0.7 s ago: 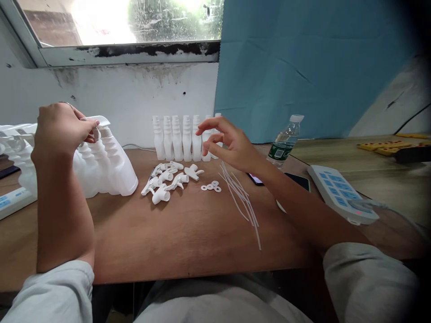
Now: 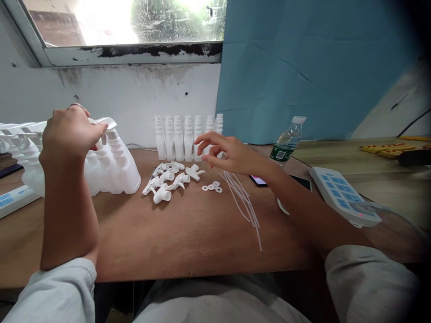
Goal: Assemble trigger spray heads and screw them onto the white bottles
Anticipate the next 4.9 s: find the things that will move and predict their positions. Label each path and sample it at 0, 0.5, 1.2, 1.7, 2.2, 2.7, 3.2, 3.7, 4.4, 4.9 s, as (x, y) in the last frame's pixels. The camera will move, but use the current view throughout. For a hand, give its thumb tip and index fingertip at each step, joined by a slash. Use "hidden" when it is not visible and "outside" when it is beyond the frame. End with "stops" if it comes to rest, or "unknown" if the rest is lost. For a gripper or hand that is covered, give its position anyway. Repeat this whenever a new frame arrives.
white trigger spray head: (162, 195) (162, 195) (164, 194) (191, 207) (206, 207) stops
left hand: (160, 129)/(143, 117) (195, 131)/(185, 125) (219, 202)/(224, 193) (241, 208)/(243, 199) (263, 217)/(256, 202) (253, 218)/(252, 207) (252, 217)/(252, 207) stops
right hand: (256, 157)/(247, 146) (267, 165)/(266, 168) (269, 190)/(261, 182) (265, 188)/(262, 188) (261, 205)/(255, 205) (260, 218)/(254, 208) (261, 215)/(254, 207) (261, 214)/(254, 209) (261, 214)/(254, 207) (261, 212)/(247, 204)

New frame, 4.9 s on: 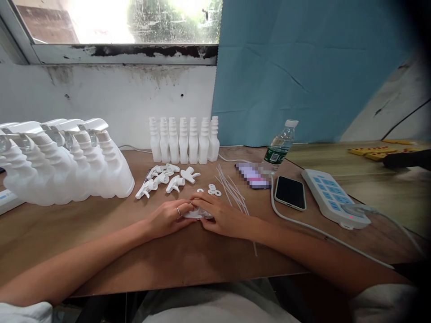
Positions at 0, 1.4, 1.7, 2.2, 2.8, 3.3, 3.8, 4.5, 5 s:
thin translucent dip tube: hidden (231, 173) (224, 147) (203, 171) (199, 170) (198, 170) (188, 166) (196, 167) (181, 165)
left hand: (245, 219)/(245, 211) (249, 224)/(250, 209) (253, 228)/(252, 209) (255, 227)/(254, 214) (254, 226)/(252, 216) (254, 226)/(254, 214) (254, 227)/(253, 216) (254, 225)/(255, 212) (254, 226)/(253, 217)
right hand: (256, 217)/(241, 208) (284, 180)/(284, 180) (265, 180)/(267, 179) (251, 176)/(264, 189) (248, 183)/(263, 193) (248, 185)/(263, 195) (243, 187)/(259, 197) (246, 179)/(248, 190) (242, 186)/(257, 198)

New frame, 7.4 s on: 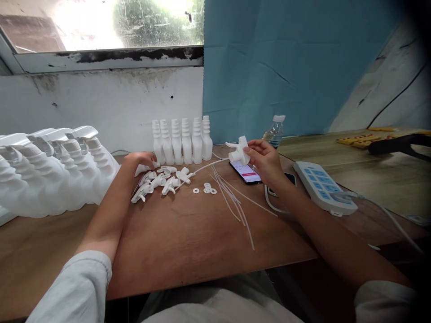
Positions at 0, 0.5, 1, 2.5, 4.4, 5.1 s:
white trigger spray head: (240, 152) (240, 152) (260, 136) (245, 76) (181, 135) (182, 141)
thin translucent dip tube: (205, 166) (205, 165) (208, 128) (196, 133) hidden hidden
white plastic bottle: hidden (127, 170) (138, 157) (166, 179) (190, 187) (189, 191)
right hand: (296, 147)/(300, 143) (296, 146)/(301, 143) (315, 136)/(321, 134) (308, 80)/(322, 42) (239, 127)/(238, 132) (235, 149)/(240, 129)

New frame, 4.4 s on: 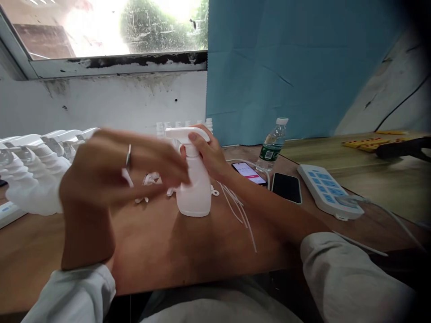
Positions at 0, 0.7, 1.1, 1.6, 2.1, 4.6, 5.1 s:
white plastic bottle: (195, 187) (193, 191) (192, 191) (192, 190) (192, 192) (21, 227) (21, 227)
left hand: (215, 186)/(237, 182) (236, 137)/(238, 133) stops
right hand: (243, 130)/(242, 135) (239, 151)/(244, 132) (240, 153)/(241, 133) (242, 148)/(237, 142) (238, 152)/(236, 156) (276, 186)/(275, 190) (267, 197)/(257, 191)

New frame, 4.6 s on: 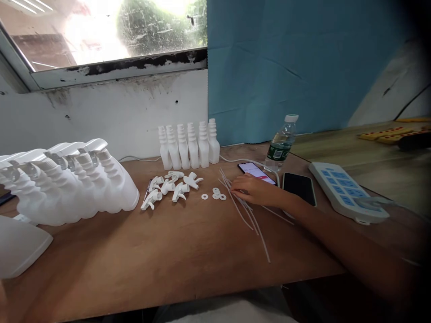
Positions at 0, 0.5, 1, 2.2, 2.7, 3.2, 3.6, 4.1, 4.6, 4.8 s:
white trigger spray head: (180, 191) (184, 194) (192, 204) (203, 223) (204, 223) (204, 225) (204, 221) stops
thin translucent dip tube: hidden hidden hidden hidden hidden hidden hidden (260, 209) (260, 206) (235, 172)
right hand: (284, 190)/(283, 194) (274, 202)/(264, 196) (273, 198)/(265, 193) (264, 219)/(257, 210) (262, 221)/(255, 213) (263, 220)/(257, 215) (265, 220)/(256, 208) (289, 182)/(292, 186) (302, 191)/(309, 196) (286, 165)/(288, 166)

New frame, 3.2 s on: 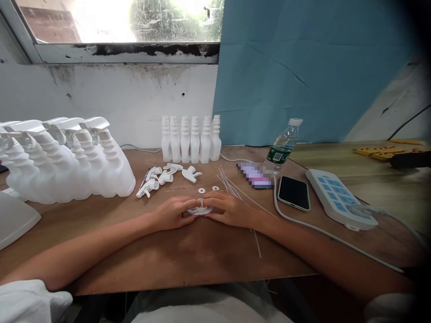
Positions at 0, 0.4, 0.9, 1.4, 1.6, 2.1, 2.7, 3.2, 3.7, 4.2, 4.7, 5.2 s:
white trigger spray head: (199, 210) (199, 207) (198, 205) (198, 205) (199, 206) (198, 206) (198, 206) (198, 204) (198, 205) (197, 201) (229, 165) (288, 127)
thin translucent dip tube: hidden hidden (256, 201) (256, 198) (236, 160) (190, 140) (222, 149) (214, 152) (208, 154) (191, 153) (209, 139) (240, 116)
white plastic bottle: (166, 141) (166, 141) (166, 141) (166, 141) (166, 141) (166, 141) (166, 141) (166, 141) (166, 141) (166, 141) (166, 140) (158, 131)
left hand: (248, 214)/(253, 205) (246, 212)/(251, 202) (245, 211)/(250, 199) (246, 211)/(253, 191) (247, 211)/(253, 193) (247, 210)/(255, 194) (247, 211)/(255, 193) (247, 211)/(254, 193) (247, 211)/(253, 196) (249, 208)/(251, 187) (222, 122)/(220, 117) (207, 115)/(205, 112)
right hand: (259, 211)/(253, 206) (260, 211)/(253, 199) (287, 178)/(290, 182) (299, 188)/(305, 193) (287, 159)/(289, 160) (250, 160)/(242, 165) (257, 172)/(258, 183) (251, 187)/(254, 191) (249, 192)/(255, 198) (259, 190)/(248, 178) (283, 165)/(278, 155) (326, 132)/(347, 123)

